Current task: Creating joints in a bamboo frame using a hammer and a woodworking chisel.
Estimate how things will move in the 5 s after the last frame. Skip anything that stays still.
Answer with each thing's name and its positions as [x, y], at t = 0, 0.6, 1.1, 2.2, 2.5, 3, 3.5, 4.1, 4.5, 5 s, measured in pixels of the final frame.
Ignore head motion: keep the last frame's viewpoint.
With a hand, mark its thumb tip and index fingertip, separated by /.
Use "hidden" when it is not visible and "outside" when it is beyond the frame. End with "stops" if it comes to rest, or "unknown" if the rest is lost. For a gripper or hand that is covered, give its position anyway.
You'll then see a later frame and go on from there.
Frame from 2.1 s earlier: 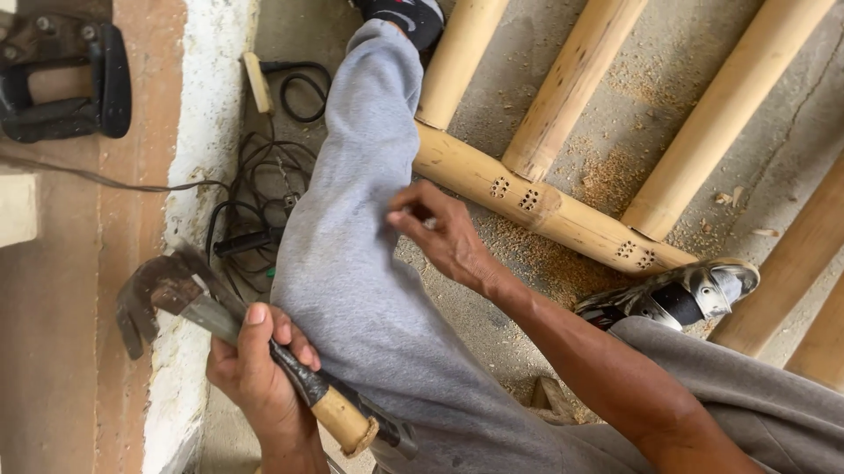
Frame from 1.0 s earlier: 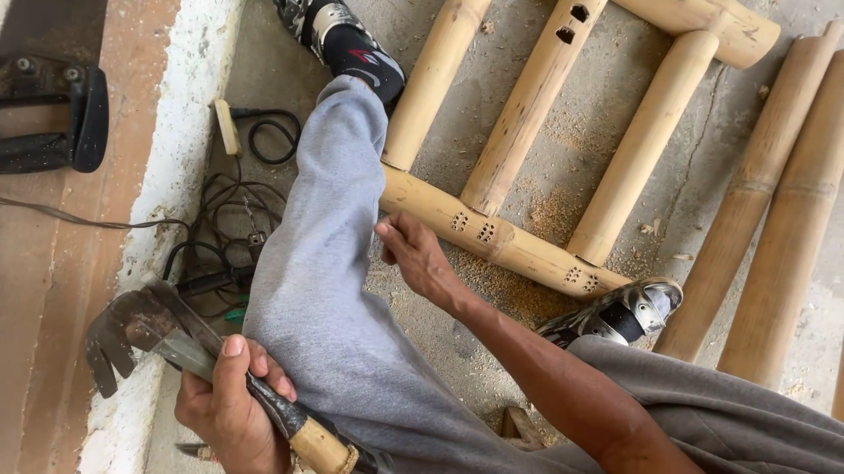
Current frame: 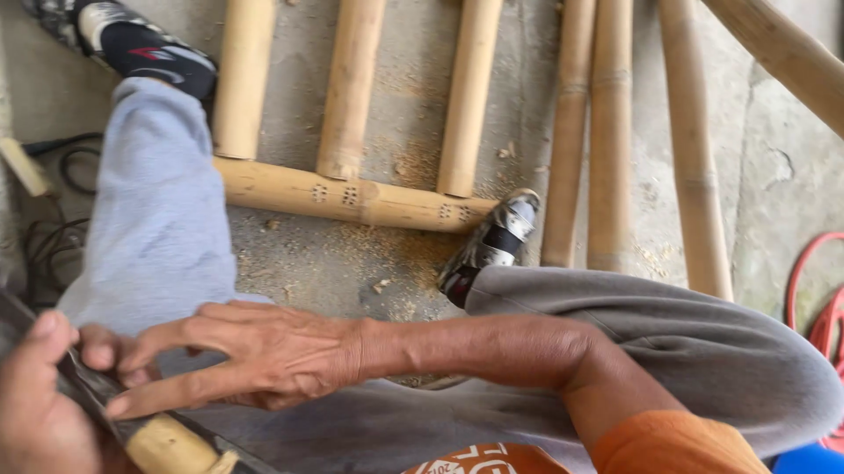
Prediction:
claw hammer: [59, 375] [382, 204] [350, 277] [390, 228] [383, 233] [378, 233] stops
wooden-handled chisel: [119, 415] [527, 87] [519, 126] [511, 154] [521, 163] [501, 166] stops
left hand: [53, 328]/[83, 355] [410, 196]/[400, 212] [376, 283]/[369, 289] [399, 241]/[378, 251] [386, 251]/[374, 252] [378, 256]/[366, 264] [382, 252]/[366, 261] stops
right hand: [243, 392]/[156, 401] [505, 113]/[508, 71] [507, 130]/[516, 121] [506, 131]/[508, 145] [526, 139]/[526, 153] [485, 155]/[487, 164] [480, 157]/[489, 171] stops

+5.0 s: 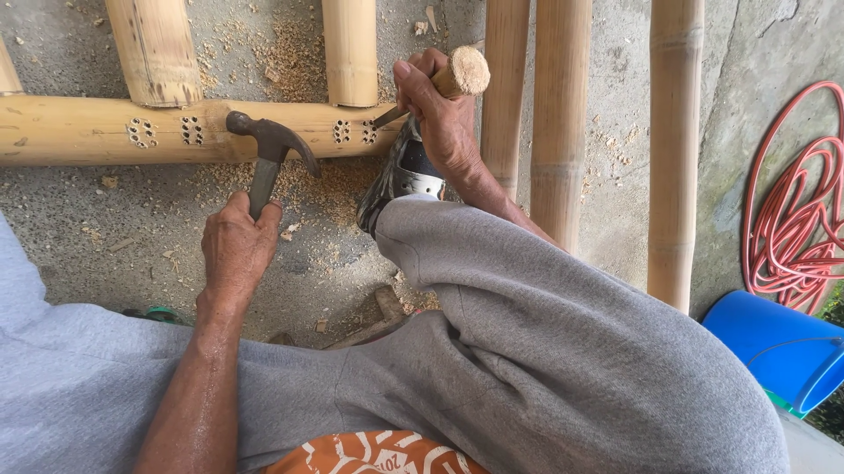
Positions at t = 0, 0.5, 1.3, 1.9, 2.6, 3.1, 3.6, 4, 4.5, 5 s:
claw hammer: [265, 178] [396, 118] [342, 131] [303, 143] [451, 120] [406, 153] [271, 155] [286, 153] [360, 144] [298, 148]
wooden-handled chisel: [433, 90] [440, 85] [451, 78] [447, 91] [414, 98] [408, 106] [396, 79] [386, 86] [392, 87] [398, 89]
left hand: [275, 206]/[264, 219] [375, 159]/[353, 176] [322, 178]/[314, 201] [292, 184]/[293, 217] [430, 172]/[385, 184] [416, 182]/[366, 189] [266, 213]/[285, 237] [279, 203]/[291, 233] [358, 197]/[335, 206] [296, 194]/[304, 224]
right hand: [399, 65]/[423, 98] [391, 76]/[401, 96] [406, 72]/[412, 78] [413, 63]/[430, 96] [407, 79]/[410, 88] [391, 115]/[398, 91] [354, 82]/[374, 81] [344, 88]/[360, 95] [351, 115]/[349, 82] [365, 87]/[376, 90]

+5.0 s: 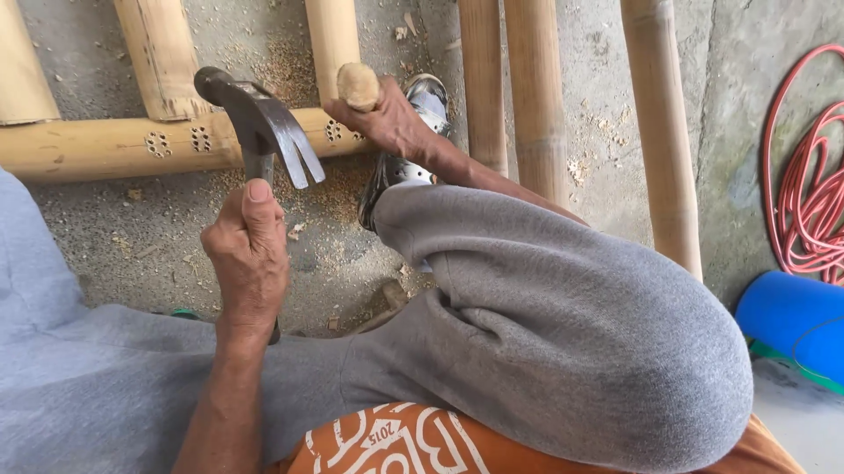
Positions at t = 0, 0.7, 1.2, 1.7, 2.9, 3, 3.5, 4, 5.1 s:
claw hammer: [259, 154] [274, 157] [280, 152] [383, 160] [267, 163] [298, 155] [320, 142] [239, 162] [266, 168]
wooden-handled chisel: [357, 100] [364, 87] [358, 101] hidden [351, 106] [358, 99] [356, 132] [347, 84] [353, 99]
left hand: [257, 190]/[277, 222] [271, 194]/[290, 225] [278, 189]/[292, 220] [376, 201]/[344, 205] [268, 208]/[275, 236] [301, 197]/[295, 212] [316, 171]/[307, 200] [243, 207]/[268, 232] [264, 208]/[282, 229]
right hand: [326, 102]/[340, 105] [327, 89]/[336, 94] [326, 106]/[340, 115] [340, 149]/[344, 131] [315, 113]/[327, 109] [312, 114]/[321, 106] [319, 108]/[327, 106] [316, 92]/[329, 101] [315, 105]/[333, 99]

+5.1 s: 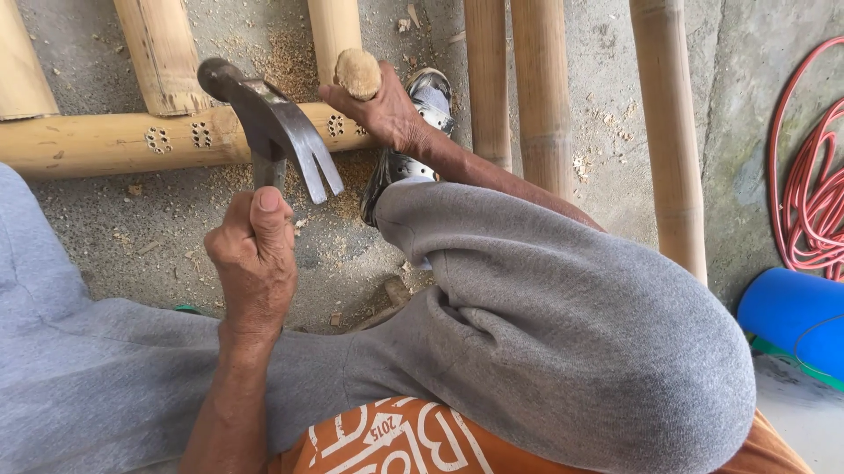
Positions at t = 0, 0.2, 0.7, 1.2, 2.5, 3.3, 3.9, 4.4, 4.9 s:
claw hammer: [269, 158] [268, 145] [291, 125] [372, 122] [289, 157] [298, 145] [378, 127] [358, 137] [242, 173]
wooden-handled chisel: [357, 87] [354, 84] [347, 89] [360, 103] [381, 71] [364, 84] [384, 94] [401, 103] [364, 85]
left hand: [267, 199]/[286, 220] [264, 190]/[286, 216] [294, 171]/[304, 197] [369, 154]/[349, 181] [285, 193]/[302, 221] [295, 184]/[307, 214] [374, 147]/[353, 178] [342, 184]/[337, 208] [236, 203]/[273, 230]
right hand: [319, 93]/[337, 87] [318, 88]/[334, 99] [328, 115]/[341, 81] [340, 113]/[351, 101] [333, 64]/[356, 87] [331, 92]/[339, 87] [344, 113]/[362, 94] [354, 113]/[366, 110] [324, 100]/[348, 107]

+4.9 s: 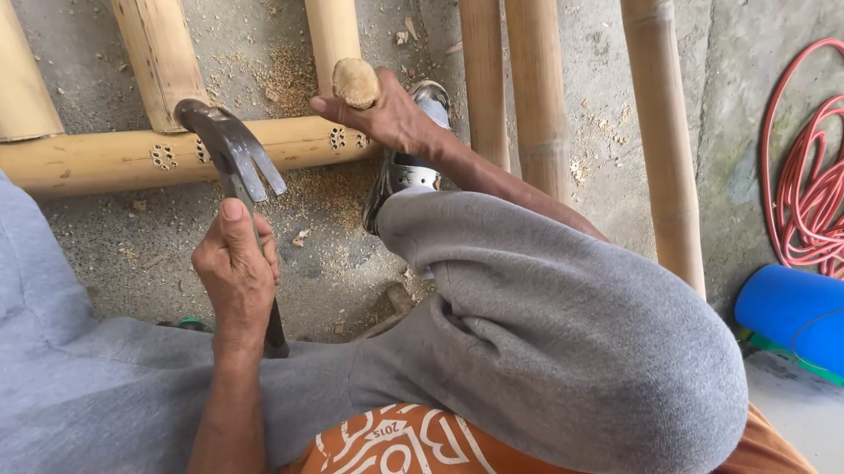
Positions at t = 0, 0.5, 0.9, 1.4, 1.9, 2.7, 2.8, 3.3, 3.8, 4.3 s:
claw hammer: [237, 182] [242, 175] [298, 152] [247, 161] [257, 159] [358, 112] [372, 104] [301, 152] [277, 158] [329, 147]
wooden-handled chisel: [355, 96] [349, 107] [348, 103] [359, 82] [359, 91] [394, 112] [398, 107] [417, 85] [377, 99] hidden
left hand: [232, 210]/[268, 236] [248, 216]/[279, 233] [306, 187]/[312, 197] [249, 197]/[273, 231] [254, 194]/[281, 223] [357, 140]/[336, 171] [366, 144]/[343, 170] [294, 188]/[300, 217] [274, 196]/[295, 226] [323, 187]/[314, 213]
right hand: [316, 111]/[340, 117] [314, 121]/[340, 104] [322, 135]/[332, 132] [315, 87]/[336, 93] [315, 98]/[339, 103] [346, 113]/[358, 99] [346, 114]/[361, 113] [384, 94]/[389, 102] [340, 109]/[361, 114] [336, 144]/[340, 111]

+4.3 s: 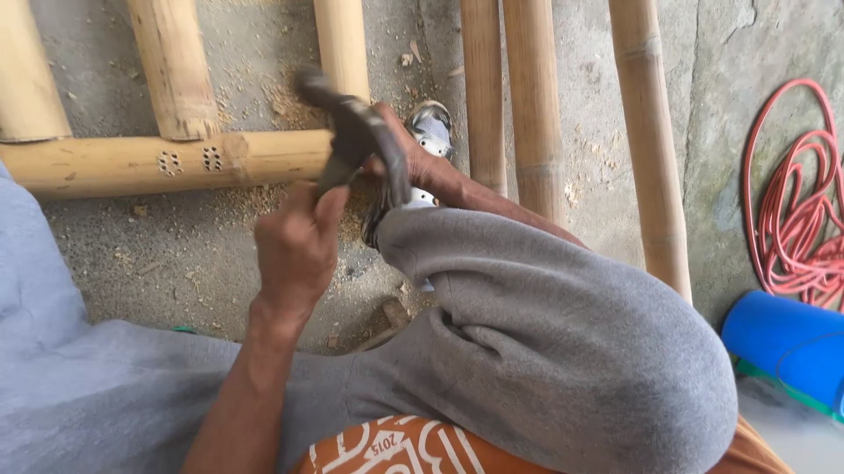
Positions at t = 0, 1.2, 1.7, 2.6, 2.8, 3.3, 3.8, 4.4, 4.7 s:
claw hammer: [342, 163] [285, 177] [337, 173] [234, 239] [243, 232] [252, 226] [254, 213] [214, 140] [246, 128]
wooden-handled chisel: hidden [405, 114] [397, 128] [391, 99] [396, 112] [393, 115] [381, 123] [323, 121] [324, 126]
left hand: [336, 202]/[323, 227] [283, 217]/[300, 243] [332, 208]/[330, 228] [260, 238]/[255, 261] [269, 236]/[258, 265] [277, 235]/[267, 260] [276, 227]/[268, 252] [217, 178]/[258, 204] [231, 175]/[266, 208]
right hand: [342, 161]/[346, 130] [360, 107]/[377, 127] [350, 151]/[360, 118] [362, 94]/[367, 102] [363, 108]/[383, 121] [354, 119]/[380, 127] [340, 127]/[361, 137] [296, 143]/[304, 133] [293, 150]/[298, 137]

